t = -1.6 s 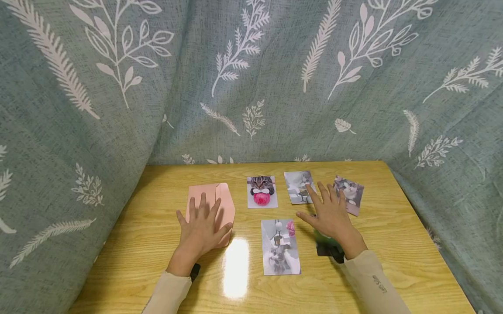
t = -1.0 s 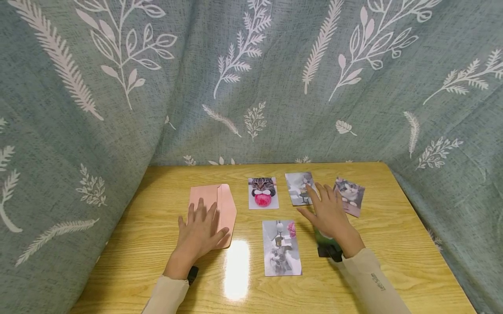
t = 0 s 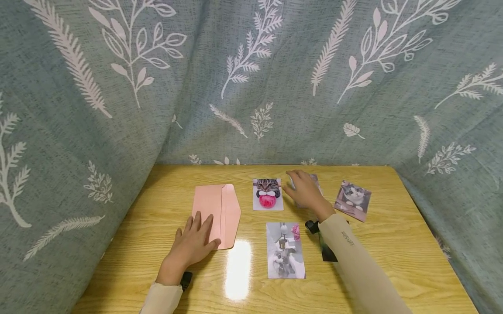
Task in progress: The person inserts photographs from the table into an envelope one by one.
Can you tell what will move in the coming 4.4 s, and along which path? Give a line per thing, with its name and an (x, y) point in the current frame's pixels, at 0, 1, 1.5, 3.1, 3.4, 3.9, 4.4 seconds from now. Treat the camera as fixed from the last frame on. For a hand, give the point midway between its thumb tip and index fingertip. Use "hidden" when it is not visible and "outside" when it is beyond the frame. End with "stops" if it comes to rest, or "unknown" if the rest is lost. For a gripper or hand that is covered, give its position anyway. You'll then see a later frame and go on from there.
photo of tabby cat with pink ball: (268, 194) (267, 194) (268, 194) (245, 203) (240, 206) (233, 210) (227, 213)
right hand: (277, 179) (272, 184) (274, 181) (251, 186) (245, 189) (236, 193) (229, 196)

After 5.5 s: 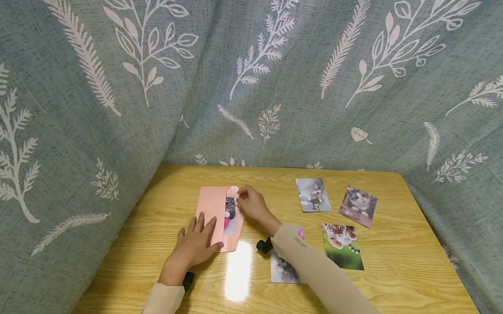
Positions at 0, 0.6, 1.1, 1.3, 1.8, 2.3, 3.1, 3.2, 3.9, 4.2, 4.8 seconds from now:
gray cartoon photo with pink corner mark: (284, 263) (284, 263) (284, 263) (284, 263) (284, 263) (284, 263) (284, 263) (284, 263) (284, 263) (284, 263) (301, 264)
right hand: (231, 196) (231, 206) (226, 205) (224, 205) (222, 206) (221, 206) (255, 205) (264, 208) (292, 225) (293, 230) (294, 230)

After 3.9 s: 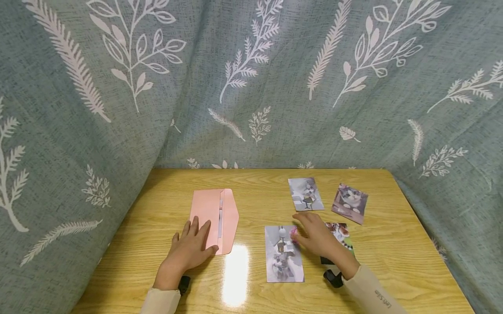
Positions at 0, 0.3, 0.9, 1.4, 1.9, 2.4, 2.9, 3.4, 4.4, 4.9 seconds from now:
gray cartoon photo with pink corner mark: (284, 253) (284, 253) (285, 254) (283, 257) (282, 255) (284, 246) (280, 236) (260, 218) (237, 209) (230, 213)
right hand: (286, 224) (286, 230) (288, 229) (285, 228) (285, 236) (286, 223) (284, 212) (271, 198) (247, 192) (238, 195)

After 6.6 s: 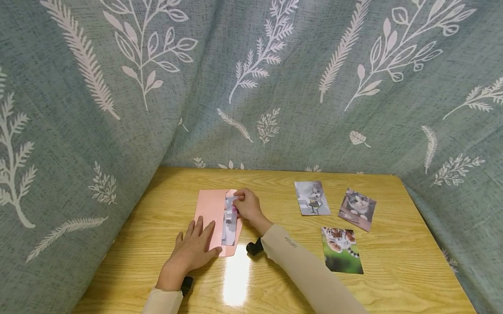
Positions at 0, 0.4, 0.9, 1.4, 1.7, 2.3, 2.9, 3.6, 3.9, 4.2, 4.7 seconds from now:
right hand: (228, 198) (227, 199) (231, 206) (234, 211) (234, 210) (227, 207) (222, 208) (223, 209) (229, 208) (241, 204) (272, 190)

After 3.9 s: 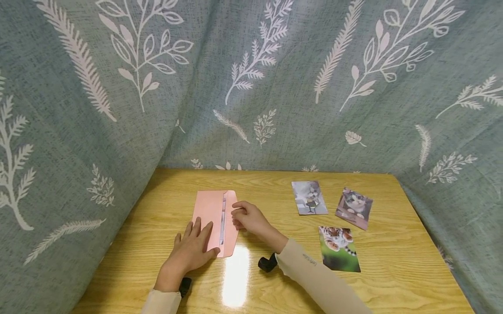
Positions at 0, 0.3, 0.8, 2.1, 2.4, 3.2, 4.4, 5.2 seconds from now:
gray photo of seated cartoon cat: (310, 198) (310, 198) (310, 198) (308, 199) (308, 199) (305, 202) (288, 202) (273, 204)
right hand: (227, 208) (239, 205) (270, 190) (307, 182) (307, 183) (307, 184) (292, 181) (278, 183)

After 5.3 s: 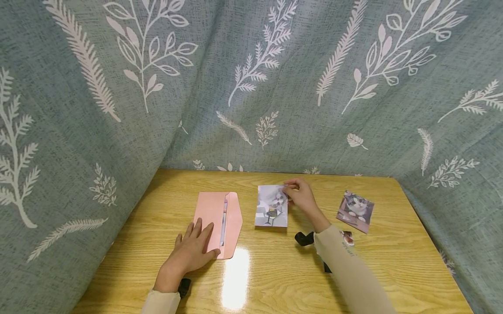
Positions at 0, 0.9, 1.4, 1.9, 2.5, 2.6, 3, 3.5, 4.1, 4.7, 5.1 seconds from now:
gray photo of seated cartoon cat: (272, 206) (257, 209) (249, 210) (242, 214) (238, 218) (238, 218) (235, 221) (232, 221) stops
right hand: (277, 185) (262, 188) (255, 190) (248, 193) (244, 198) (244, 198) (239, 200) (234, 201) (229, 202) (228, 202) (231, 208)

